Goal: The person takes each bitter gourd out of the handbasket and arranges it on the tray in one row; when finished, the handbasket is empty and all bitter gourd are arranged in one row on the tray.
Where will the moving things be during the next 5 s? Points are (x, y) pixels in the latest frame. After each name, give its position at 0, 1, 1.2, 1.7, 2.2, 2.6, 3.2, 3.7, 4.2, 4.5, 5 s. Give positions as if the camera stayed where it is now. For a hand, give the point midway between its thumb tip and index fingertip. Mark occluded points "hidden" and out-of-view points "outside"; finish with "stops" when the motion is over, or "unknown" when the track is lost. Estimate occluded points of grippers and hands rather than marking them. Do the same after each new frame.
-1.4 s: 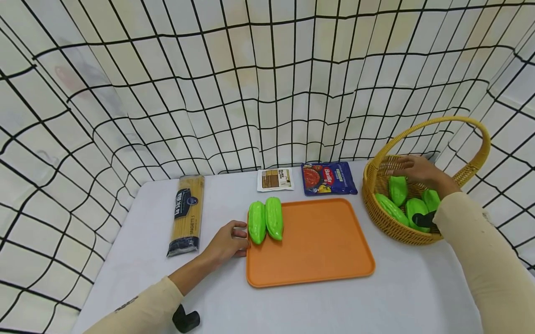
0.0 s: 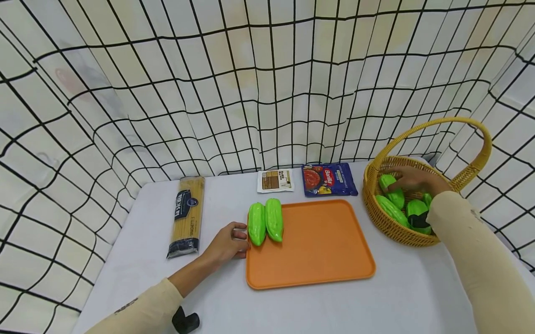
green bitter gourd: (392, 190) (397, 184) (399, 182) (401, 186) (397, 193) (396, 198) (389, 205) (376, 209) (357, 214) (345, 221) (333, 225)
right hand: (371, 182) (377, 173) (379, 171) (382, 170) (378, 178) (378, 180) (370, 188) (355, 192) (335, 197) (325, 205) (312, 209)

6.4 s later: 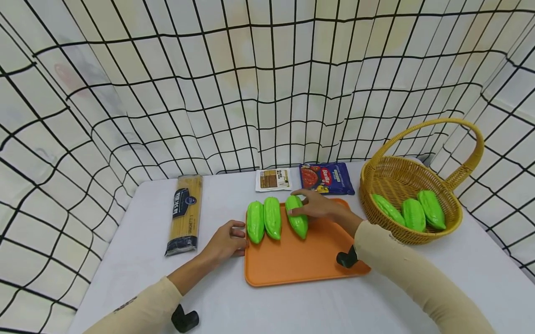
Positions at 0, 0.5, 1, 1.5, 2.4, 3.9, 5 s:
right hand: (280, 203) (276, 205) (276, 206) (276, 206) (285, 201) (370, 187) (363, 188)

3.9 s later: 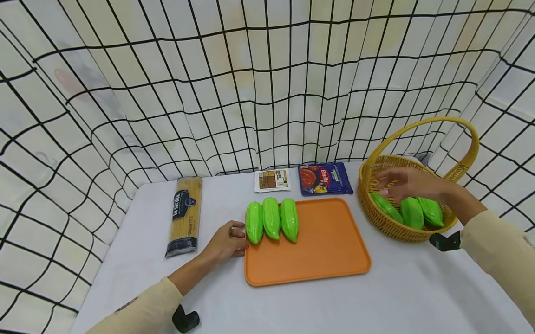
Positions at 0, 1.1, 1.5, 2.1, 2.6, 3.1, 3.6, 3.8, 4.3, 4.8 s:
green bitter gourd: (387, 208) (387, 208) (387, 208) (388, 211) (388, 210) (387, 206) (387, 199) (389, 198) (393, 195) (394, 195)
right hand: (367, 186) (361, 187) (361, 193) (360, 195) (361, 199) (361, 194) (366, 185) (367, 182) (372, 179) (374, 178)

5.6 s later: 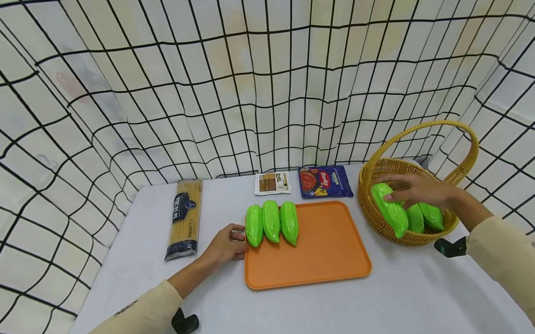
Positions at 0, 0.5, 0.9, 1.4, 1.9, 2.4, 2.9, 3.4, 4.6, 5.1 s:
green bitter gourd: (390, 210) (381, 219) (373, 225) (362, 225) (354, 224) (341, 226) (331, 224) (325, 223) (308, 221) (307, 222)
right hand: (369, 191) (357, 200) (350, 206) (339, 207) (333, 206) (321, 207) (310, 207) (304, 205) (292, 204) (293, 206)

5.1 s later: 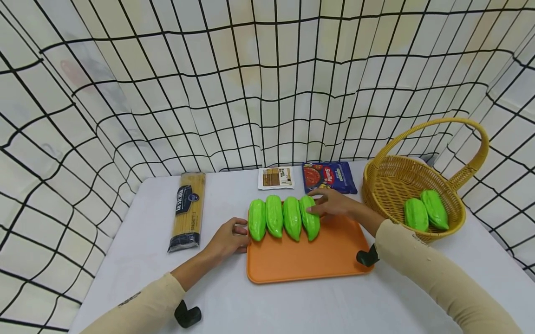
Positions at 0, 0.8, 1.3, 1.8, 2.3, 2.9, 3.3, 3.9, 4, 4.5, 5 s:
right hand: (296, 202) (295, 200) (295, 200) (295, 200) (298, 201) (319, 200) (344, 203) (382, 188) (384, 186) (390, 186) (381, 186)

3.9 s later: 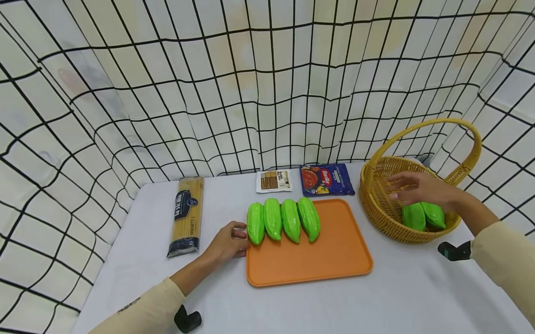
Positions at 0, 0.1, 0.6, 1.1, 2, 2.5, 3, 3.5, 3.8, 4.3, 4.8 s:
green bitter gourd: (414, 215) (414, 215) (414, 215) (409, 214) (406, 215) (404, 214) (404, 213) (402, 213) (402, 213) (402, 208) (401, 201)
right hand: (378, 188) (381, 187) (386, 186) (378, 186) (376, 195) (377, 199) (379, 202) (379, 203) (379, 202) (378, 194) (379, 185)

